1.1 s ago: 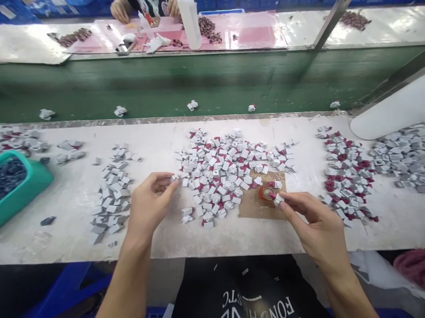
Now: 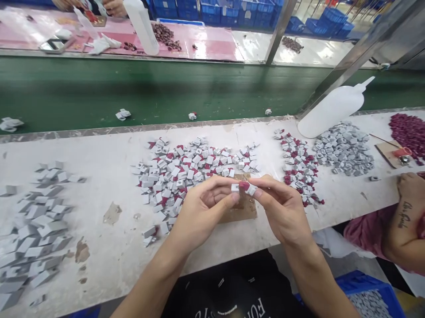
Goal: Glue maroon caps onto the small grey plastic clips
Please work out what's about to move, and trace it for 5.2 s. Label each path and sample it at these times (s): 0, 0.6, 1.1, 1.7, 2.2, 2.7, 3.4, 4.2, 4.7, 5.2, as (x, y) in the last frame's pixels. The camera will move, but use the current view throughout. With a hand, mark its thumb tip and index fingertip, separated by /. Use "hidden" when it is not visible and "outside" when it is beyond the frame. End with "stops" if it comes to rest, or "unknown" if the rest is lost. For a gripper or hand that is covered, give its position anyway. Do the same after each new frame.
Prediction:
grey clip with maroon cap: (248, 187) (152, 160) (139, 97) (123, 113) stops
small grey clip: (235, 187) (140, 161) (135, 98) (120, 115) stops
grey clip with maroon cap: (193, 116) (193, 116) (227, 160) (256, 198) (246, 207) (245, 208) (242, 201) (254, 191) (242, 194) (85, 151)
small grey clip: hidden hidden hidden hidden hidden (87, 215) (109, 209) (223, 191) (233, 191) hidden
left hand: (245, 192)/(244, 187) (197, 178)/(195, 167) (166, 117)/(163, 115) (152, 144)/(152, 135) (53, 217)/(65, 212) (106, 209)/(99, 208) (118, 210)/(110, 208) (225, 195)/(222, 188) (242, 195)/(243, 191) (165, 162)/(162, 156)
right hand: (252, 188)/(247, 181) (195, 167)/(187, 167) (167, 109)/(170, 105) (257, 201)/(258, 194) (252, 211)/(253, 204) (253, 210)/(249, 203) (247, 204)/(242, 199) (257, 191)/(252, 183) (245, 197)/(242, 189) (184, 136)/(173, 131)

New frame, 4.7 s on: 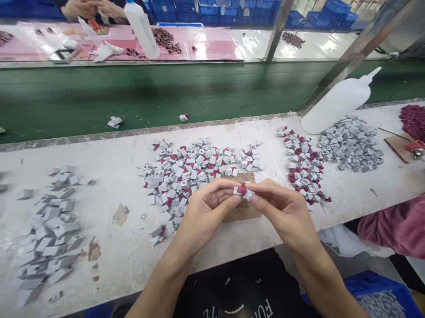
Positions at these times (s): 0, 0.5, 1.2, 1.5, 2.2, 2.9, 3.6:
grey clip with maroon cap: (246, 193) hidden (175, 111) (137, 115) stops
small grey clip: (236, 190) hidden (173, 113) (135, 116) stops
grey clip with maroon cap: (184, 117) (184, 117) (231, 158) (256, 195) (254, 205) (249, 199) (245, 198)
small grey clip: hidden hidden hidden hidden hidden (112, 188) (182, 186)
left hand: (246, 194)/(247, 189) (170, 163)/(166, 158) (191, 112)/(186, 112) (156, 134)/(157, 125) (108, 196)/(112, 191) (113, 191)/(116, 191) (194, 194)/(190, 188)
right hand: (249, 196)/(245, 188) (187, 137)/(177, 133) (229, 157)/(227, 156) (259, 201)/(259, 193) (257, 208)/(257, 203) (255, 203)/(251, 199) (251, 201)/(245, 197)

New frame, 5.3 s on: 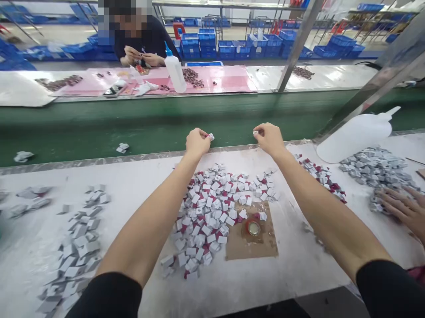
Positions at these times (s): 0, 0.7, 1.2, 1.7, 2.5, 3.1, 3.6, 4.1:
grey clip with maroon cap: (211, 136) (172, 154) stops
small grey clip: (209, 137) (170, 155) stops
grey clip with maroon cap: (256, 133) (261, 177) (269, 241) (260, 240) (273, 237) (254, 229) (202, 136) (158, 164)
small grey clip: hidden hidden hidden (145, 232) (260, 228) (248, 224) (201, 136) (157, 175)
grey clip with maroon cap: hidden hidden hidden hidden hidden (303, 144) (285, 145) (275, 146)
left hand: (212, 138)/(208, 136) (131, 204)/(131, 195) (127, 204)/(128, 198) (148, 225)/(144, 222) (269, 231)/(265, 225) (257, 225)/(262, 220) (202, 134)/(197, 136) (167, 179)/(166, 169)

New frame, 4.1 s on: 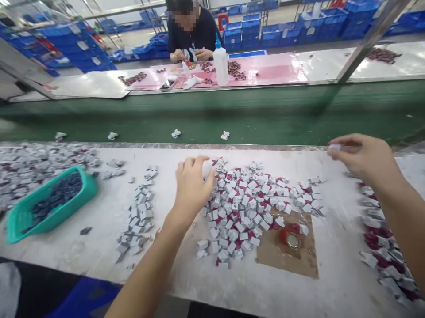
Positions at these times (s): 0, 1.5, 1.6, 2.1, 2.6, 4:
grey clip with maroon cap: (334, 148) (320, 271) (319, 269) (318, 261) (351, 269) (333, 250)
small grey clip: hidden (222, 223) (221, 222) (200, 218) (283, 245) (345, 263)
left hand: (209, 167)/(208, 158) (221, 214)/(219, 215) (221, 213)/(214, 216) (205, 217)/(195, 212) (284, 244)/(273, 230) (329, 252)/(319, 241)
right hand: (323, 146)/(326, 147) (312, 258)/(308, 249) (311, 257)/(306, 248) (311, 252)/(306, 245) (341, 256)/(331, 241) (340, 257)/(337, 246)

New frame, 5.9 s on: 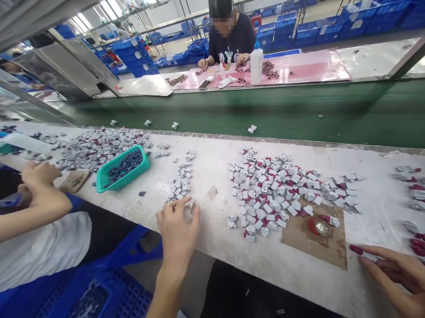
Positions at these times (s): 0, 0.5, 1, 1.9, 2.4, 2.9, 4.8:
grey clip with maroon cap: hidden hidden (375, 271) (344, 241) (344, 244) (342, 261) (370, 258)
small grey clip: hidden hidden (202, 210) (281, 241) (307, 242) (329, 250) hidden
left hand: (195, 205)/(191, 198) (186, 210)/(178, 204) (204, 212)/(203, 209) (286, 247)/(281, 236) (317, 251)/(312, 241) (346, 264)/(342, 256) (199, 202)/(196, 198)

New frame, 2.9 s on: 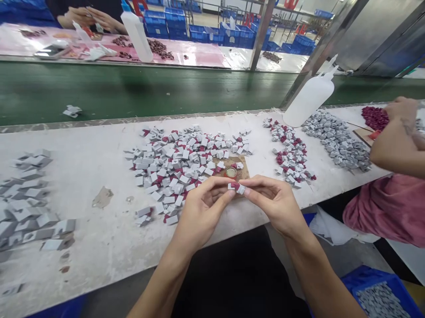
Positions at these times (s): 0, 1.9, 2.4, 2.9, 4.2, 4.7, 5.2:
grey clip with maroon cap: (238, 188) (261, 182) (262, 185) (241, 174) (236, 198) (213, 204) (160, 195)
small grey clip: hidden (45, 241) (118, 221) (149, 209) (228, 198) (204, 205) (146, 198)
left hand: (241, 189)/(239, 186) (63, 229)/(58, 228) (123, 225)/(123, 215) (155, 212)/(149, 202) (235, 200)/(239, 194) (210, 204)/(212, 201) (159, 196)/(154, 195)
right hand: (239, 189)/(239, 183) (262, 181)/(259, 179) (262, 186)/(260, 183) (244, 177)/(240, 173) (237, 202)/(235, 198) (231, 212)/(227, 189) (253, 186)/(251, 180)

